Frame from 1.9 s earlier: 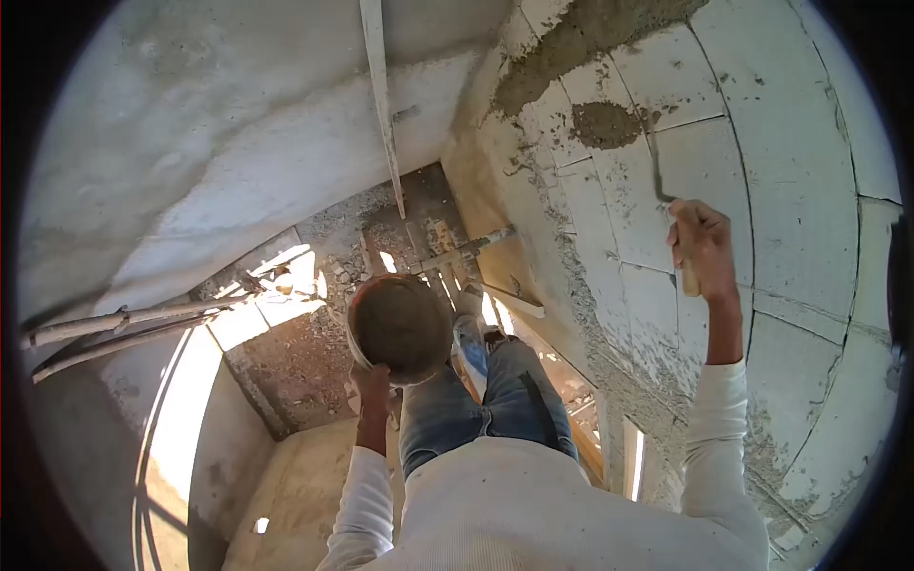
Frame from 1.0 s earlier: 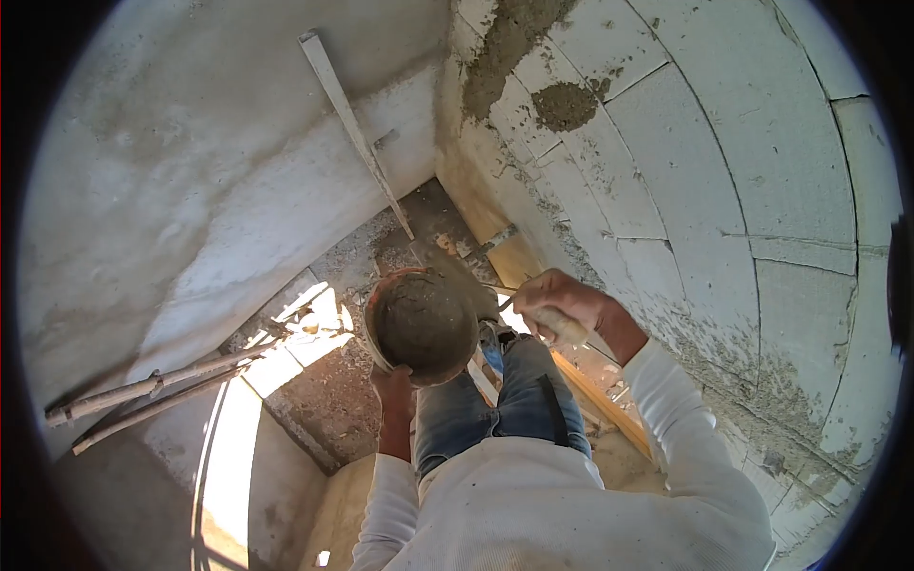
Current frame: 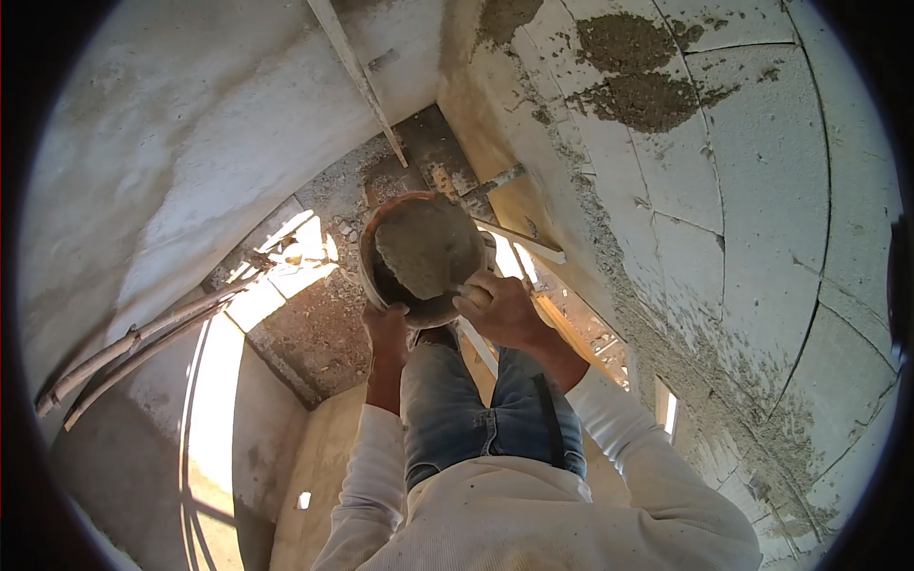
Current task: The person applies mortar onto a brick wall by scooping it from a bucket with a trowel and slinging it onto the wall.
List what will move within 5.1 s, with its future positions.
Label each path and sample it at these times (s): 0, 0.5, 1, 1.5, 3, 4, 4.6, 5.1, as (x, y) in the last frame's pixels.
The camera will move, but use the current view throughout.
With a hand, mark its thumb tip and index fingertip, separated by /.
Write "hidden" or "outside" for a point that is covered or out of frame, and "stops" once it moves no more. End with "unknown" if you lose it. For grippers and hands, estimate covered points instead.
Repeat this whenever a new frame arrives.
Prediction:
round mortar bucket: (421, 260) (412, 274) (447, 247) (396, 260) (426, 262) (415, 270) (400, 271) (412, 273)
wooden-handled masonry trowel: (430, 276) (616, 203) (447, 256) (588, 131) (444, 266) (467, 223) (460, 162) (455, 244)
left hand: (402, 306)/(396, 288) (390, 312)/(384, 296) (424, 289)/(421, 273) (378, 299)/(373, 285) (401, 300)/(395, 283) (396, 313)/(390, 299) (385, 315)/(380, 298) (391, 317)/(383, 304)
right hand: (464, 302)/(469, 293) (626, 243)/(625, 242) (469, 282)/(479, 276) (596, 161)/(593, 173) (465, 279)/(468, 266) (498, 242)/(494, 234) (489, 159)/(487, 170) (489, 268)/(489, 254)

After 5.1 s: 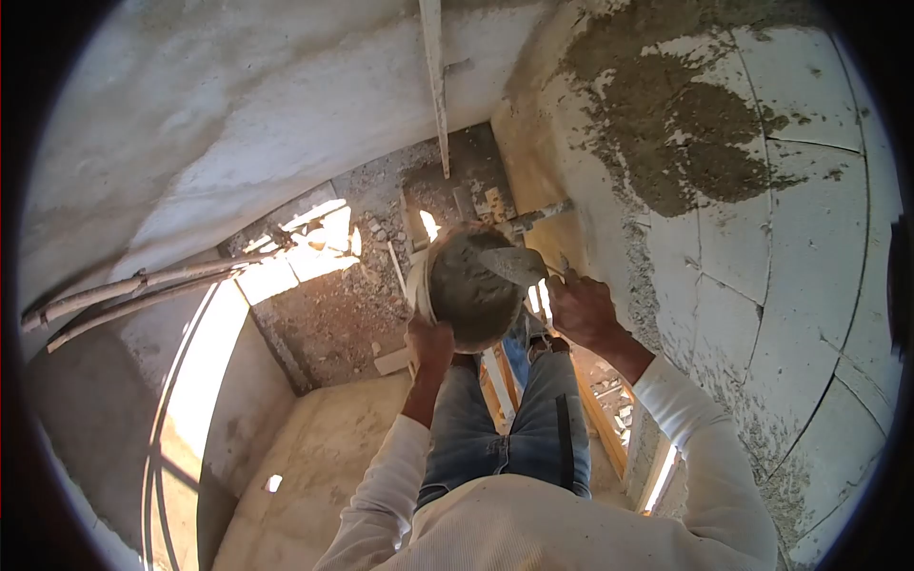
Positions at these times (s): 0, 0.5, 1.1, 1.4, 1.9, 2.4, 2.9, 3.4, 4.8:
round mortar bucket: (468, 287) (462, 272) (443, 289) (495, 282) (462, 290) (471, 321) (464, 311) (445, 308) (468, 319)
wooden-handled masonry trowel: (524, 268) (494, 247) (648, 144) (516, 293) (631, 161) (564, 285) (546, 346) (843, 246) (673, 321)
left hand: (439, 327)/(430, 312) (444, 305)/(438, 285) (420, 325)/(415, 313) (469, 320)/(462, 302) (432, 335)/(425, 316) (437, 364)/(428, 348) (434, 359)/(429, 335) (411, 359)/(405, 341) (433, 356)/(428, 328)
right hand: (553, 299)/(555, 285) (509, 279)/(517, 268) (645, 153)/(637, 158) (535, 310)/(537, 296) (666, 176)/(656, 189) (610, 327)/(607, 306) (613, 395)/(605, 369) (856, 283)/(842, 304) (691, 362)/(690, 355)

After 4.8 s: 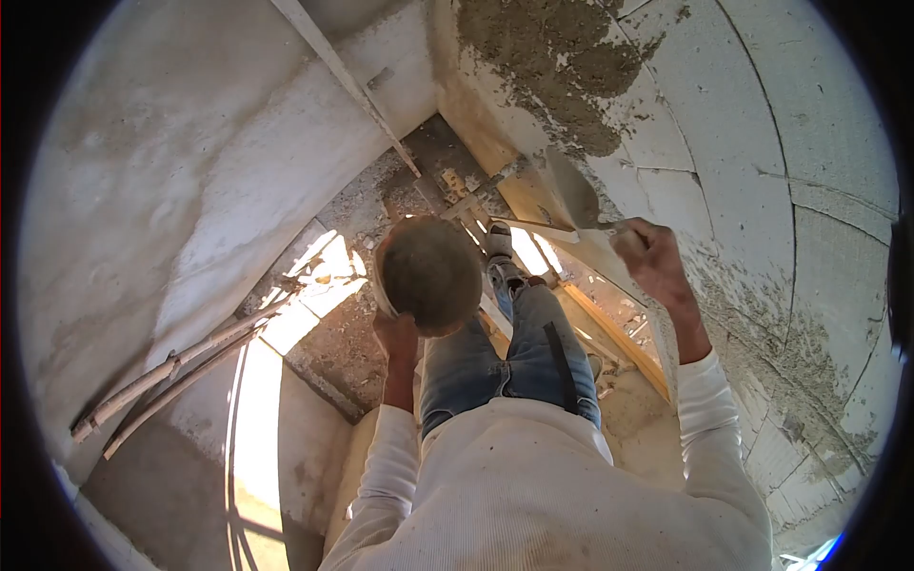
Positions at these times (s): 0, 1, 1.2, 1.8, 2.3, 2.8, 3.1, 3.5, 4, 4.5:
round mortar bucket: (427, 276) (426, 268) (452, 264) (445, 251) (441, 261) (479, 236) (483, 229) (476, 214) (391, 267) (420, 251)
wooden-handled masonry trowel: (583, 210) (659, 201) (571, 230) (509, 276) (571, 220) (510, 243) (511, 234) (483, 248) (503, 263) (536, 216)
left hand: (408, 313)/(399, 293) (407, 302)/(398, 283) (427, 299)/(419, 275) (425, 295)/(413, 272) (415, 299)/(404, 279) (448, 270)/(435, 239) (446, 267)/(431, 229) (439, 263)/(425, 234) (369, 311)/(358, 287) (391, 297)/(379, 271)
right hand: (615, 240)/(616, 235) (664, 233)/(661, 237) (596, 269)/(597, 262) (556, 300)/(555, 303) (607, 256)/(605, 236) (556, 259)/(554, 237) (553, 254)/(554, 243) (511, 285)/(515, 272) (541, 280)/(546, 288) (578, 252)/(578, 241)

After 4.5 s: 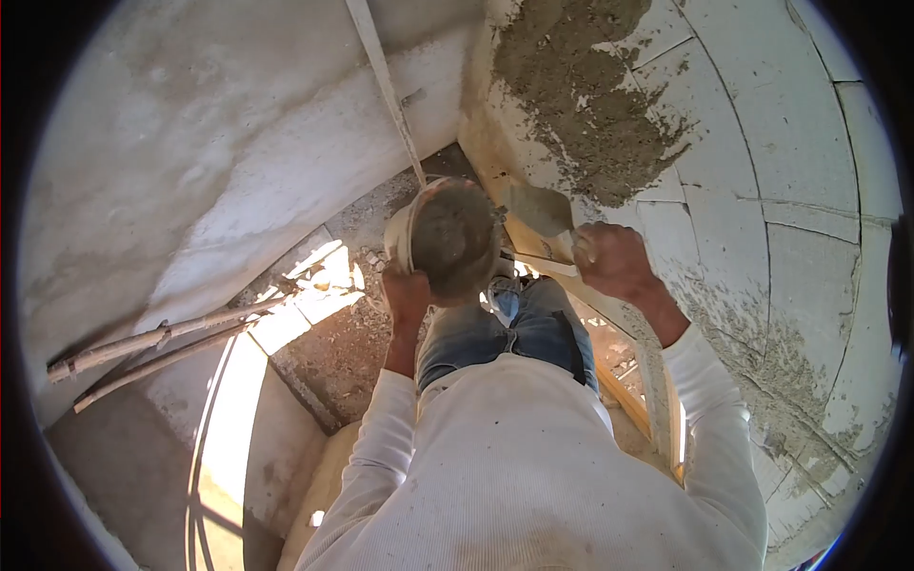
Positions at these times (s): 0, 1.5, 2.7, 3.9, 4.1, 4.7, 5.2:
round mortar bucket: (447, 240) (465, 223) (454, 207) (480, 197) (482, 196) (386, 268) (408, 259)
wooden-handled masonry trowel: (551, 217) (479, 223) (484, 210) (503, 232) (479, 234) (498, 252) (604, 169)
left hand: (416, 275)/(407, 253) (430, 256)/(420, 231) (419, 252)/(414, 232) (445, 239)/(422, 183) (444, 245)/(428, 200) (363, 306)/(354, 287) (377, 291)/(370, 275)
right hand: (583, 249)/(583, 241) (486, 249)/(493, 233) (508, 241)/(520, 236) (521, 235)/(522, 221) (503, 253)/(511, 250) (534, 273)/(533, 278) (633, 213)/(643, 209)

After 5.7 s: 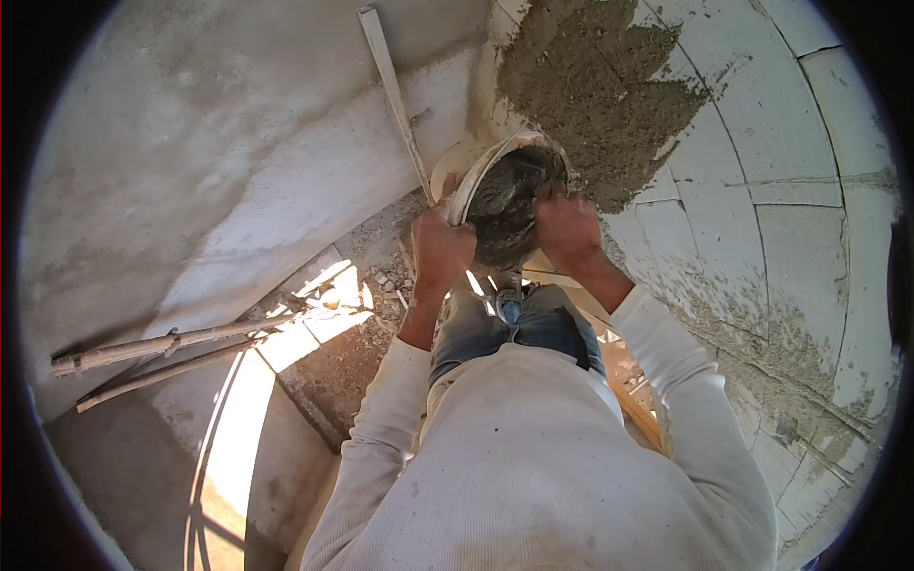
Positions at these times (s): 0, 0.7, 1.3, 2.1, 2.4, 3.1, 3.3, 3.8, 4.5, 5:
round mortar bucket: (507, 197) (498, 194) (437, 217) (447, 235) (476, 182) (501, 170) (486, 177) (502, 171) (430, 216) (393, 285)
wooden-handled masonry trowel: (520, 203) (494, 243) (491, 192) (526, 211) (583, 95) (493, 173) (509, 171) (499, 198) (497, 157) (741, 32)
left hand: (462, 229)/(460, 206) (464, 239)/(446, 176) (414, 259)/(408, 246) (415, 267)/(409, 251) (440, 214)/(436, 200) (460, 203)/(457, 179) (440, 204)/(424, 166) (457, 205)/(445, 147) (405, 258)/(397, 241) (373, 323)/(362, 301)
right hand: (541, 220)/(548, 201) (511, 241)/(515, 245) (532, 225)/(544, 217) (578, 238)/(572, 217) (578, 195)/(584, 158) (509, 216)/(514, 200) (528, 197)/(532, 185) (527, 206)/(536, 212) (558, 190)/(561, 177) (766, 54)/(773, 83)

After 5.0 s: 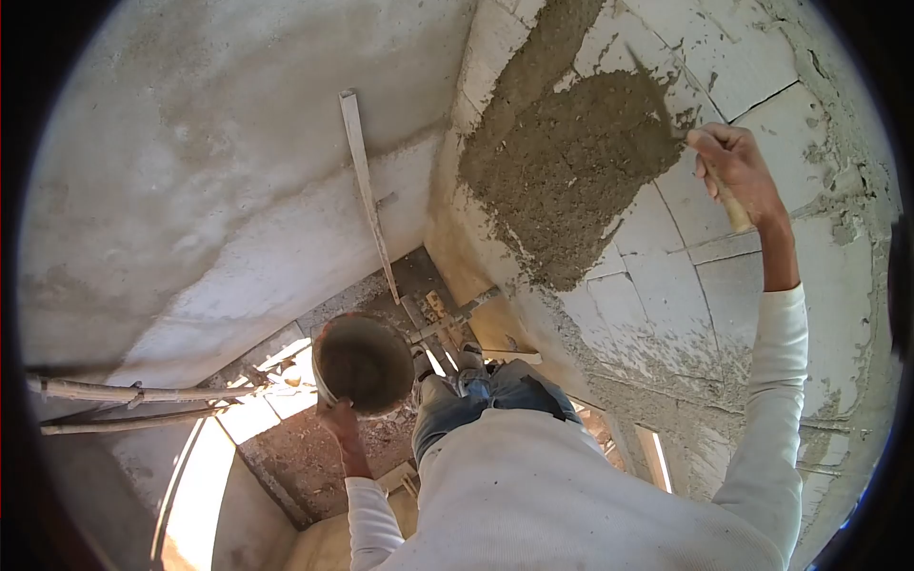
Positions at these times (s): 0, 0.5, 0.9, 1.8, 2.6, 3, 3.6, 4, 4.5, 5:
round mortar bucket: (363, 364) (463, 270) (476, 255) (463, 259) (352, 343) (364, 349) (484, 253) (508, 233) (488, 238) (394, 288)
wooden-handled masonry trowel: (670, 120) (451, 275) (467, 254) (448, 287) (524, 178) (622, 106) (494, 247) (515, 251) (481, 261) (563, 127)
left hand: (345, 399)/(334, 378) (418, 299)/(414, 277) (429, 280)/(425, 244) (421, 297)/(408, 251) (337, 381)/(325, 361) (347, 381)/(337, 363) (444, 276)/(439, 242) (464, 268)/(466, 210) (446, 280)/(437, 255) (372, 332)/(365, 318)
right hand: (691, 136)/(698, 159) (473, 321)/(473, 301) (491, 296)/(494, 286) (471, 298)/(481, 313) (574, 191)/(569, 204) (640, 118)/(639, 128) (511, 279)/(516, 257) (533, 265)/(544, 257) (504, 282)/(516, 303) (648, 169)/(662, 170)

